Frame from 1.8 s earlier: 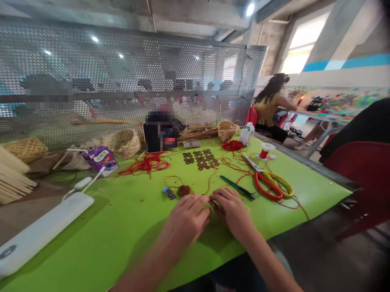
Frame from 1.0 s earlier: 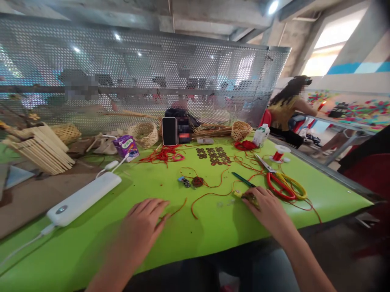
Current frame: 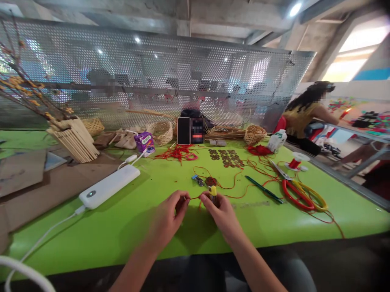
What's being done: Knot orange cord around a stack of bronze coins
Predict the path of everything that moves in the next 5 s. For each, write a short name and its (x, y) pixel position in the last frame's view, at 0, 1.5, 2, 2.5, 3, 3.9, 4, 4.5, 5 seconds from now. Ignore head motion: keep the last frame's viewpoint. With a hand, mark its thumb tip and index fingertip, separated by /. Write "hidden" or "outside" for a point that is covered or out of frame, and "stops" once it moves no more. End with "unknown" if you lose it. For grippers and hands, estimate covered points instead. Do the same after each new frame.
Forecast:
yellow lighter: (214, 194) (212, 195) (212, 196) (213, 196) (213, 195) (236, 200) (225, 205) (214, 202) (210, 204)
short orange cord: (193, 198) (193, 185) (193, 186) (193, 186) (193, 185) (191, 206) (191, 209) (186, 209) (191, 214)
left hand: (187, 201)/(190, 201) (191, 186)/(187, 189) stops
right hand: (201, 195)/(201, 199) (208, 185)/(208, 204) (209, 186)/(208, 204) (209, 187)/(207, 205) (208, 186)/(208, 205) (221, 207)/(226, 212) (217, 211)/(217, 213) (212, 212)/(203, 208) (213, 214)/(203, 211)

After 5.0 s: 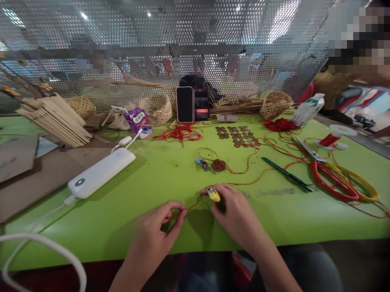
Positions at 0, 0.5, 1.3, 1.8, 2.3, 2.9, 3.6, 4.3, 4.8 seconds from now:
yellow lighter: (215, 196) (215, 197) (215, 198) (234, 188) (273, 177) stops
dark green tweezers: (287, 174) (287, 174) (287, 174) (287, 174) (285, 172) (257, 188) (227, 208) stops
long orange cord: (239, 184) (239, 184) (239, 184) (219, 185) (229, 187) (224, 188) stops
right hand: (219, 204)/(206, 201) (218, 205)/(206, 202) (218, 205)/(205, 201) (231, 194)/(227, 189) (291, 174)/(287, 166) (270, 197)/(261, 187) (240, 216)/(226, 208) stops

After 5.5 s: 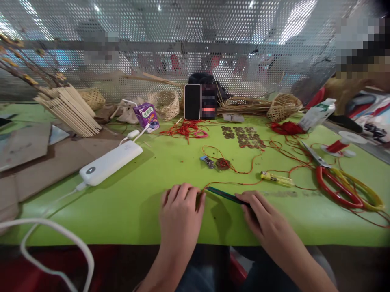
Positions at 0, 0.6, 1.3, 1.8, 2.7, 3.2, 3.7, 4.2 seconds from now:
dark green tweezers: (234, 199) (278, 192) (311, 182) (326, 181) stops
long orange cord: (230, 182) (233, 183) (234, 185) (228, 203) (198, 182) (188, 161) (184, 154) (187, 195)
short orange cord: (196, 199) (196, 197) (162, 192) hidden hidden hidden hidden hidden
left hand: (200, 194)/(200, 197) (194, 199)/(196, 196) (191, 194)/(196, 196) (203, 206)/(208, 210) (158, 183)/(164, 188) (120, 171)/(128, 172) (107, 168)/(114, 170) (167, 161)/(172, 165)
right hand: (244, 206)/(235, 200) (285, 205)/(277, 194) (317, 193)/(314, 182) (236, 205)/(231, 190) (230, 178)/(226, 179) (235, 156)/(233, 159) unknown

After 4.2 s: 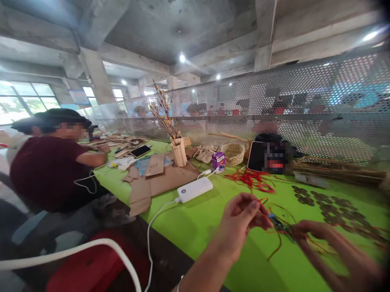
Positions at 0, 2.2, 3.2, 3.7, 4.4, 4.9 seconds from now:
long orange cord: (277, 232) (312, 242) (304, 256) stops
left hand: (261, 201)/(257, 205) (258, 215)/(271, 211) (261, 224)/(265, 224) (272, 215)/(286, 223) (290, 217)/(300, 219) (292, 216)/(292, 219)
right hand: (292, 245)/(288, 227) outside outside (348, 254)/(336, 243) (316, 231)/(310, 232) (325, 231)/(319, 233)

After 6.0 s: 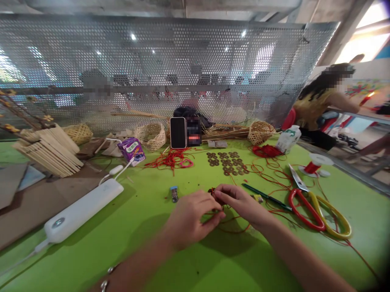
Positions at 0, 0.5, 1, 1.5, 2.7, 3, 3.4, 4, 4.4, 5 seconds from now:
stack of bronze coins tied with cord: (214, 195) (213, 200) (204, 195) (195, 195) (191, 198) (187, 204) (183, 202) (178, 200) stops
long orange cord: (232, 231) (232, 231) (232, 231) (232, 231) (232, 231) (232, 231) (232, 231) (229, 220) (234, 222) (234, 222)
left hand: (220, 211)/(222, 212) (219, 207)/(218, 202) (208, 195)/(207, 197) (197, 197)/(200, 198) (186, 200)/(197, 194) (182, 202)/(194, 196) (184, 211)/(195, 201) (166, 224)/(172, 224) (185, 228)/(194, 215) (182, 243)/(194, 234)
right hand: (213, 192)/(216, 202) (221, 192)/(225, 202) (235, 177)/(234, 182) (250, 168)/(251, 178) unknown

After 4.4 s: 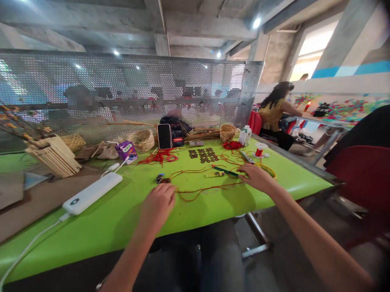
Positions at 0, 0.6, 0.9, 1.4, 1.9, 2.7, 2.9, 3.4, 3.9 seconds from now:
red and yellow scissors: (253, 163) (253, 163) (253, 163) (253, 163) (253, 163) (254, 168) (255, 167) (283, 167) (301, 228)
long orange cord: (204, 189) (205, 190) (200, 195) (184, 197) (184, 191) (174, 195) stops
left hand: (171, 194)/(177, 188) (169, 204)/(177, 200) (155, 205)/(159, 202) (155, 207)/(152, 208) (139, 195)/(141, 191) (231, 191)/(227, 185) (226, 186)/(223, 185) (228, 184)/(226, 179) (228, 182)/(228, 182)
right hand: (240, 175)/(236, 172) (244, 171)/(241, 169) (253, 175)/(249, 174) (204, 197)/(203, 199) (231, 190)/(229, 192) (254, 166)/(257, 164) (254, 166)/(255, 163) (276, 168)/(274, 167) (319, 243)/(284, 228)

